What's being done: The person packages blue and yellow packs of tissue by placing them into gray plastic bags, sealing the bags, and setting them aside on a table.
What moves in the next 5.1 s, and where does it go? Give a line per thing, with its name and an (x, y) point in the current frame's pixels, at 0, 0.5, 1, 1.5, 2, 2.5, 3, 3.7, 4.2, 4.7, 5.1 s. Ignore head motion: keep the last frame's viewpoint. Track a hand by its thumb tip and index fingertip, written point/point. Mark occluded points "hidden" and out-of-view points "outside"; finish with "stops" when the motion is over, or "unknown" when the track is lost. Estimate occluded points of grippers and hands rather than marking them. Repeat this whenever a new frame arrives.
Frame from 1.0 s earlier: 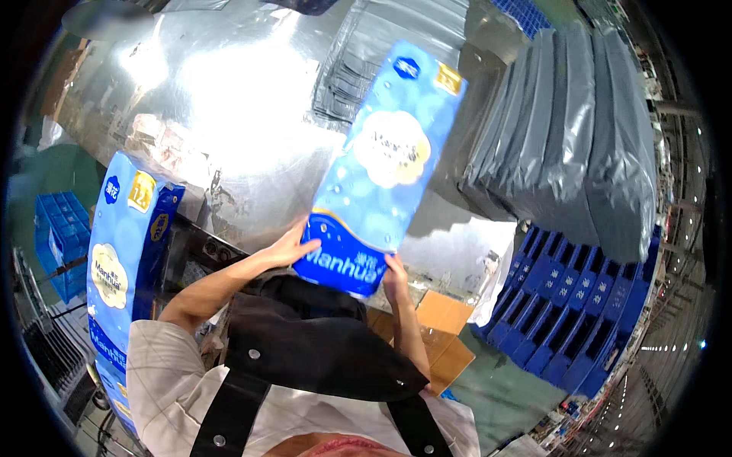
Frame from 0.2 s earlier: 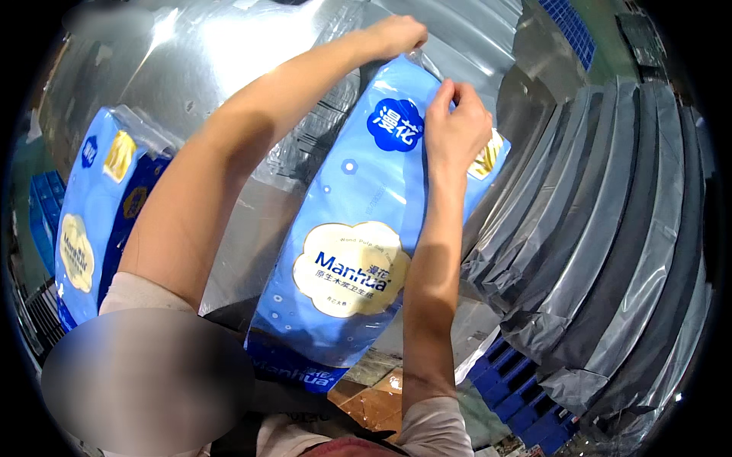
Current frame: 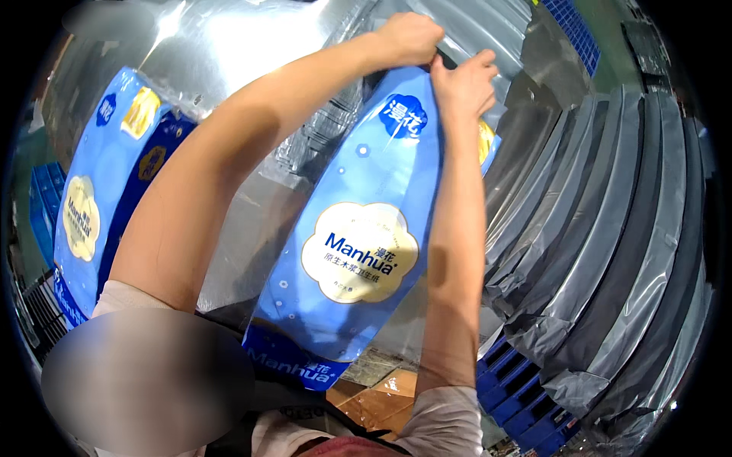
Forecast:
gray plastic mailing bag: (463, 40) (432, 52) (330, 260) (353, 263) (343, 269) (326, 298) (326, 287) (344, 258) (385, 291) hidden hidden
left hand: (424, 52)/(420, 48) (345, 100)/(343, 95) (257, 342)/(261, 328) (266, 318)/(260, 315) (251, 321)/(249, 324) (251, 320)/(254, 323) (218, 300)/(218, 287) (265, 261)/(270, 254) (303, 291)/(333, 277) unknown
right hand: (453, 69)/(479, 65) (470, 144)/(466, 143) (346, 337)/(350, 327) (363, 351)/(371, 351) (285, 313)/(293, 298) (250, 342)/(250, 339) (366, 389)/(368, 379) (385, 310)/(387, 305) (438, 381)/(460, 318) unknown

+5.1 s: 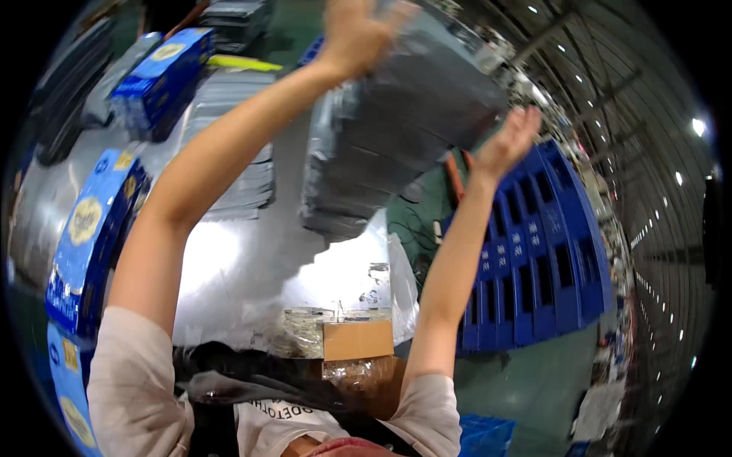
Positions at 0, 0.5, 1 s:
blue tissue pack: (91, 234) (77, 229) (131, 241)
left hand: (406, 30)/(393, 10) (127, 139)/(128, 135) (89, 258)/(93, 252)
right hand: (513, 108)/(521, 97) (414, 195)/(424, 194) (140, 263)/(144, 267)

